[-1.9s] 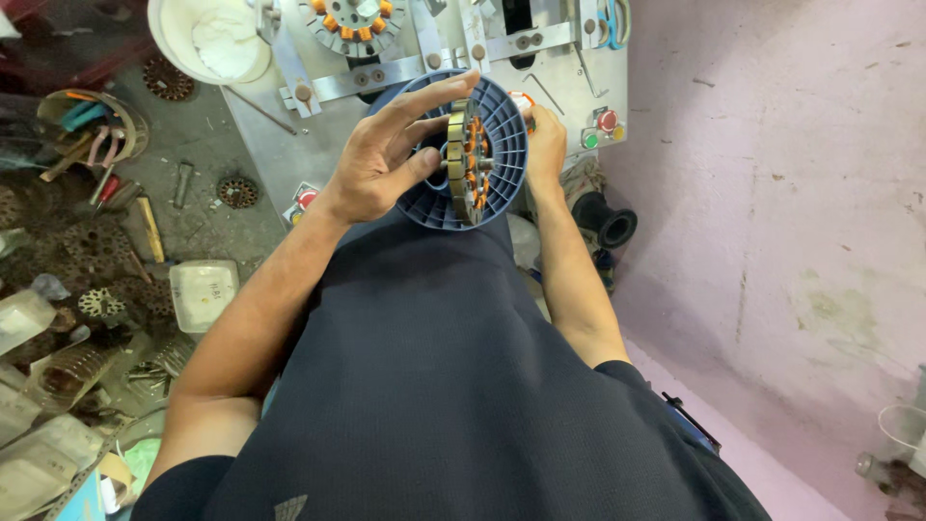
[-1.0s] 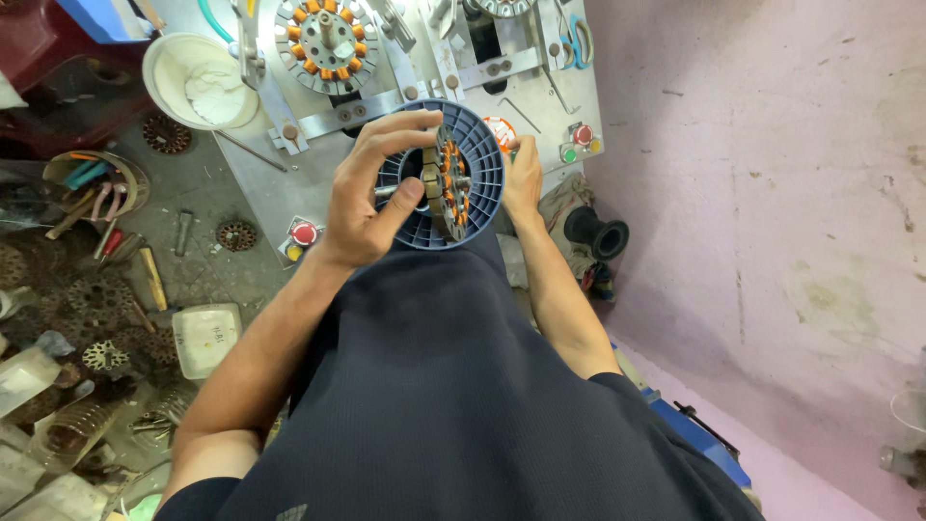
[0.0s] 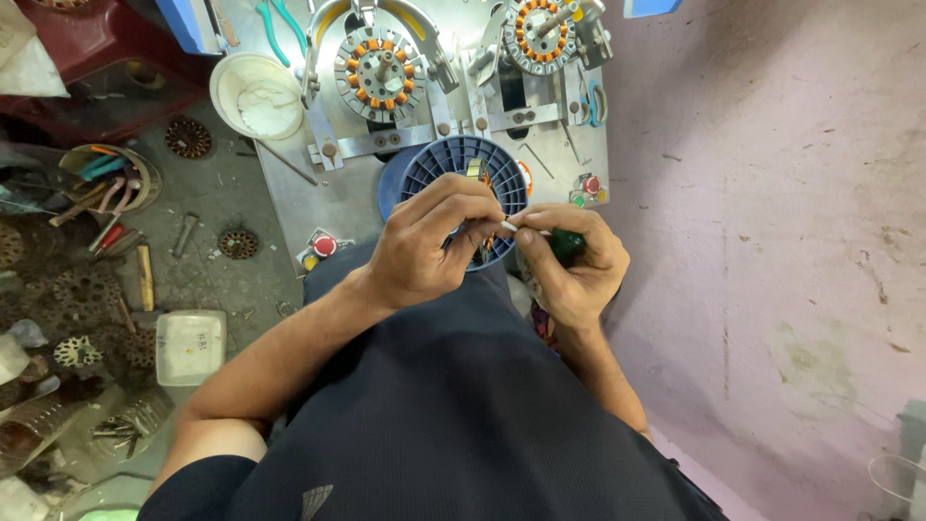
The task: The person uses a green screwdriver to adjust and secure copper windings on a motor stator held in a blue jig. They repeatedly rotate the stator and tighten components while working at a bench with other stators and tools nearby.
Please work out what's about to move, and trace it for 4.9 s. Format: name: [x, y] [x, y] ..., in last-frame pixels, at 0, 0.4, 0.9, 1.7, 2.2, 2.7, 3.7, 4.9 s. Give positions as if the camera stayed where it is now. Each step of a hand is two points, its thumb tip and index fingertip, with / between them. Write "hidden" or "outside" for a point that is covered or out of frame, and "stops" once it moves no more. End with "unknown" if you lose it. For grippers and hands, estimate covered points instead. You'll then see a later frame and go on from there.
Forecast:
copper-wound motor stator with shaft: [479, 179] [479, 179] [471, 212] [470, 223] [468, 224] [465, 223] [470, 223] [479, 219]
green-handled screwdriver: [564, 246] [537, 260] [545, 254] [523, 264] [514, 250] [536, 213] [579, 226] [528, 235]
small white insulation piece: [509, 226] [491, 242] [506, 231] [488, 234] [492, 230] [495, 227] hidden hidden
left hand: [498, 222]/[494, 211] [483, 237]/[482, 232] [462, 224]/[466, 191] [469, 241]/[485, 211] [472, 235]/[486, 210] [469, 245]/[487, 199] [502, 275]/[487, 187] [474, 236]/[492, 190]
right hand: [520, 229]/[532, 221] [500, 241]/[503, 235] [514, 235]/[519, 227] [492, 238]/[496, 231] [490, 237]/[490, 229] [494, 231]/[501, 216] [589, 221]/[615, 207] [511, 238]/[556, 249]

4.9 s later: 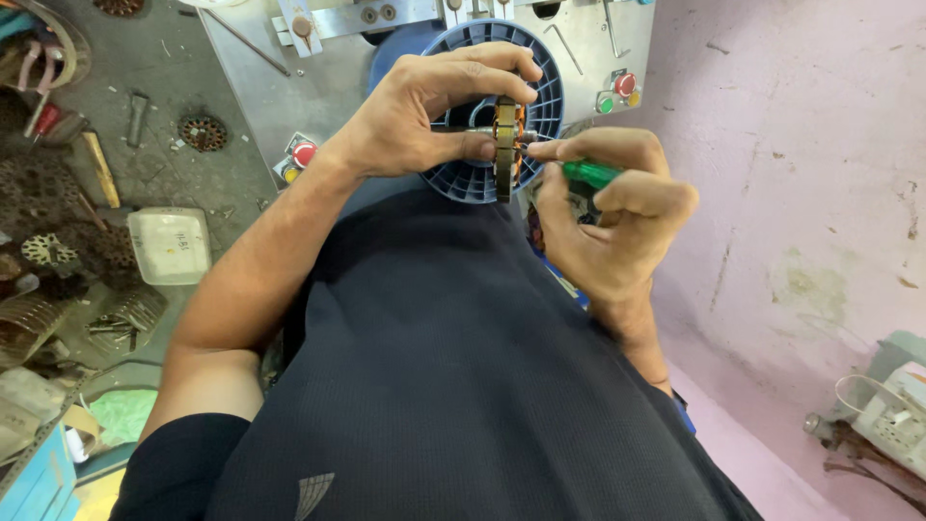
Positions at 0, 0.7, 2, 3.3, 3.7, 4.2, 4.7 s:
copper-wound motor stator with shaft: [508, 140] [505, 138] [531, 101] [523, 119] [487, 102] [487, 102] [480, 119]
green-handled screwdriver: [576, 169] [595, 103] [570, 59] hidden [663, 147] [567, 209] [579, 191]
small white insulation piece: hidden hidden hidden hidden [597, 110] [492, 182] [521, 140]
left hand: [497, 160]/[527, 99] [496, 148]/[524, 97] [540, 168]/[558, 44] [536, 208]/[547, 53] [540, 175]/[538, 122] [487, 187]/[477, 181] [480, 147]/[467, 121]
right hand: [549, 170]/[616, 194] [575, 110]/[648, 83] [560, 61]/[568, 57] [549, 66]/[559, 69] [615, 110]/[618, 103] [504, 176]/[512, 169] [524, 144]/[536, 130]

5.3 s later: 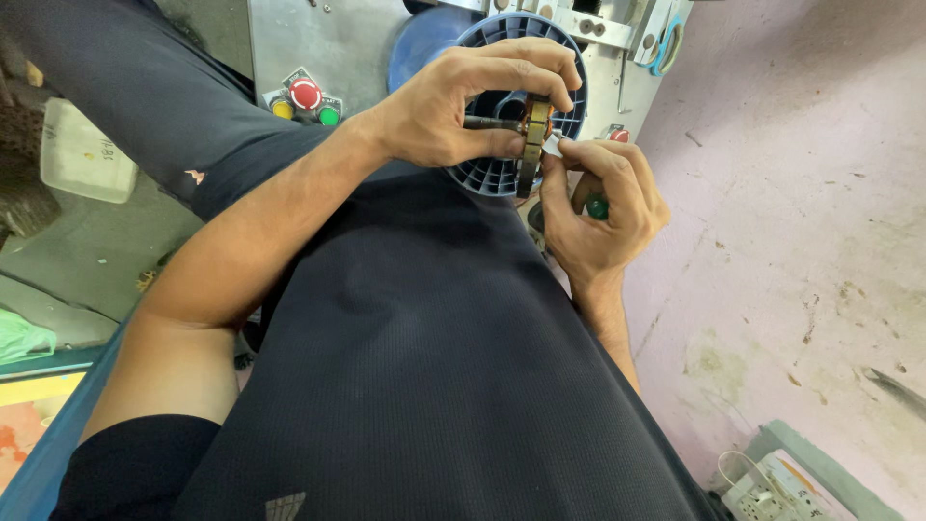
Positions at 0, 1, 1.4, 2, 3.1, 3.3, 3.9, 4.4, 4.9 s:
green-handled screwdriver: [596, 208] [630, 159] [632, 142] [669, 144] [602, 175] [626, 181] [575, 215] [607, 190] [633, 121]
left hand: [526, 161]/[564, 110] [526, 157]/[568, 102] [529, 163]/[569, 100] [536, 203]/[577, 78] [522, 161]/[559, 108] [523, 146]/[559, 101] [527, 153]/[560, 117] [532, 151]/[575, 97] [537, 151]/[570, 110]
right hand: [554, 153]/[568, 144] [555, 152]/[560, 132] [556, 149]/[568, 133] [681, 139]/[724, 112] [569, 165]/[647, 170] [590, 170]/[691, 183] [557, 182]/[615, 238] [584, 164]/[676, 193] [615, 120]/[681, 83]

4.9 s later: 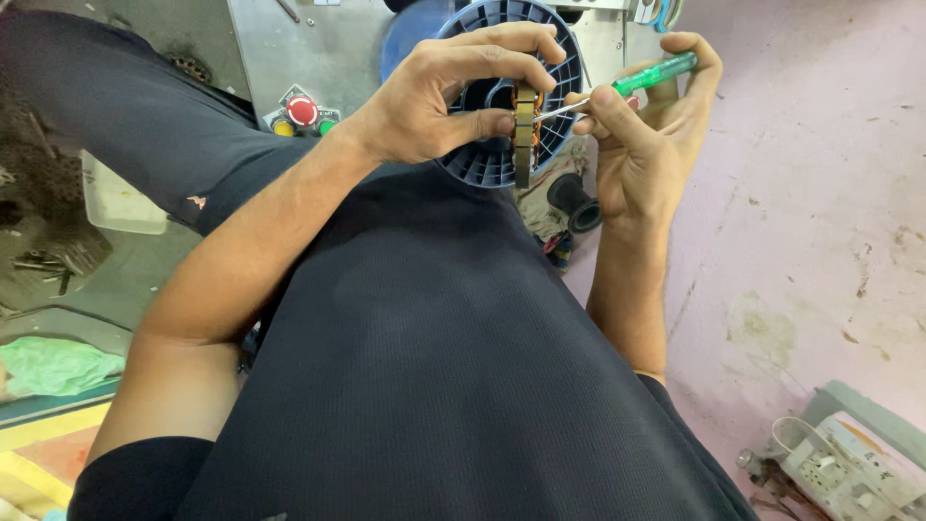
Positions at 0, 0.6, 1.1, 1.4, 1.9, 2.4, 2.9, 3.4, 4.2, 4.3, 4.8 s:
copper-wound motor stator with shaft: [525, 120] [528, 125] [526, 121] [525, 121] [529, 118] [526, 124] [534, 138] [540, 127] [543, 119] [547, 116] [569, 121]
green-handled screwdriver: [624, 87] [588, 81] [589, 195] [571, 201] [522, 185] [634, 104] [588, 202] [639, 92] [571, 96] [572, 101] [580, 135]
left hand: [518, 135]/[546, 86] [516, 132]/[541, 87] [513, 131]/[543, 82] [515, 132]/[542, 83] [519, 133]/[545, 84] [520, 142]/[542, 88] [519, 193]/[555, 97] [530, 187]/[574, 51] [527, 182]/[595, 57] [530, 182]/[603, 52] [553, 204]/[610, 54]
right hand: [602, 89]/[674, 36] [586, 83]/[618, 34] [561, 171]/[655, 202] [548, 168]/[613, 219] [507, 162]/[478, 213] [597, 112]/[727, 42] [555, 154]/[603, 197] [632, 76]/[634, 52] [565, 90]/[568, 71] [564, 89]/[564, 78] [579, 81]/[582, 72]

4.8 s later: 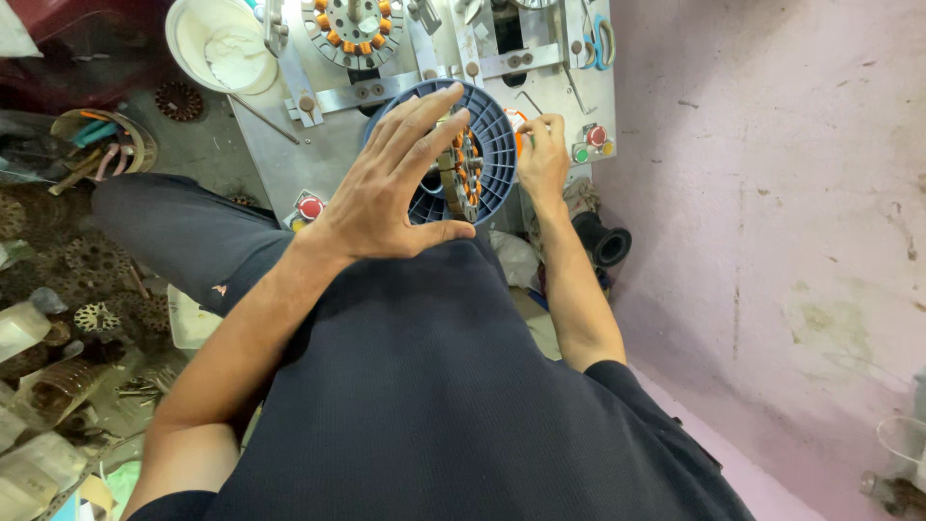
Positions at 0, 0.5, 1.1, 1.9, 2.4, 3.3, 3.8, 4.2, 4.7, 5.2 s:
copper-wound motor stator with shaft: [462, 166] [419, 160] [419, 160] [426, 178] [416, 175] [405, 184] [404, 186] [399, 179] [431, 177] [434, 189]
green-handled screwdriver: [520, 177] [503, 230] [485, 240] [498, 222] [479, 226] [493, 182] [500, 169] [530, 158] [551, 198] [468, 262]
small white insulation piece: hidden [447, 208] [440, 225] [458, 188] [449, 190] [449, 191] hidden hidden hidden hidden
left hand: [478, 235]/[466, 112] [445, 214]/[434, 198] [431, 233]/[426, 226] [439, 205]/[450, 162] [434, 210]/[436, 175] [426, 208]/[434, 157] [437, 197]/[424, 162] [434, 235]/[410, 123] [458, 227]/[442, 132] [442, 197]/[446, 160]
right hand: [525, 134]/[524, 127] [458, 205]/[464, 199] [447, 213]/[450, 214] [464, 197]/[468, 183] [454, 194]/[455, 187] [451, 192]/[450, 176] [460, 184]/[466, 167] [514, 155]/[537, 110] [536, 198]/[608, 186] [451, 252]/[481, 289]

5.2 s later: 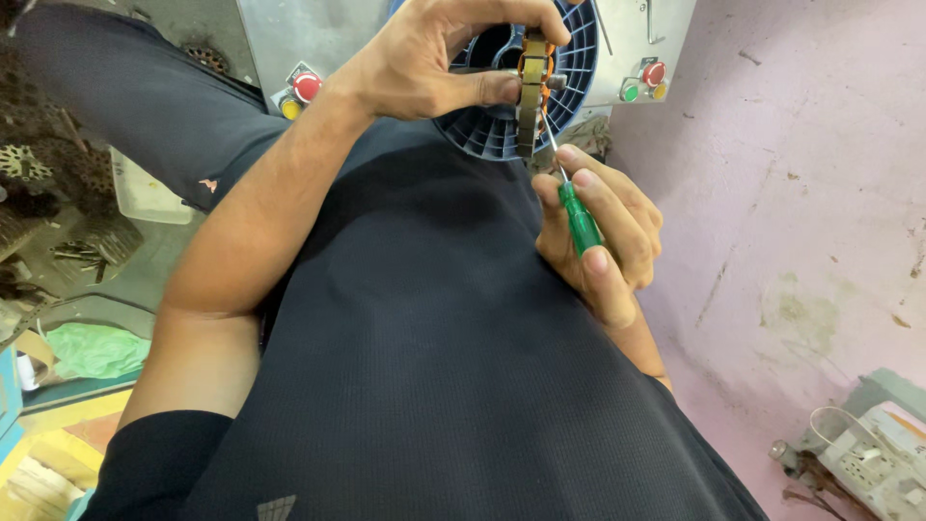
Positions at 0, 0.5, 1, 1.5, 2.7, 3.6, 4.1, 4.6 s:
copper-wound motor stator with shaft: [534, 85] [535, 82] [536, 82] [532, 84] [533, 81] [538, 78] [539, 69] [543, 62]
green-handled screwdriver: [570, 200] [519, 195] [641, 140] [609, 96] [668, 66] [775, 63] [721, 66] [683, 68]
left hand: [527, 100]/[549, 45] [530, 102]/[547, 49] [525, 106]/[546, 52] [524, 98]/[550, 42] [522, 90]/[548, 40] [526, 76]/[554, 24] [569, 37]/outside [568, 68]/[577, 32]
right hand: [535, 179]/[602, 244] [493, 155]/[484, 226] [617, 126]/[695, 171] [571, 92]/[658, 109] [614, 61]/[732, 62] [784, 14]/outside [580, 48]/[586, 37] [649, 37]/[652, 26]

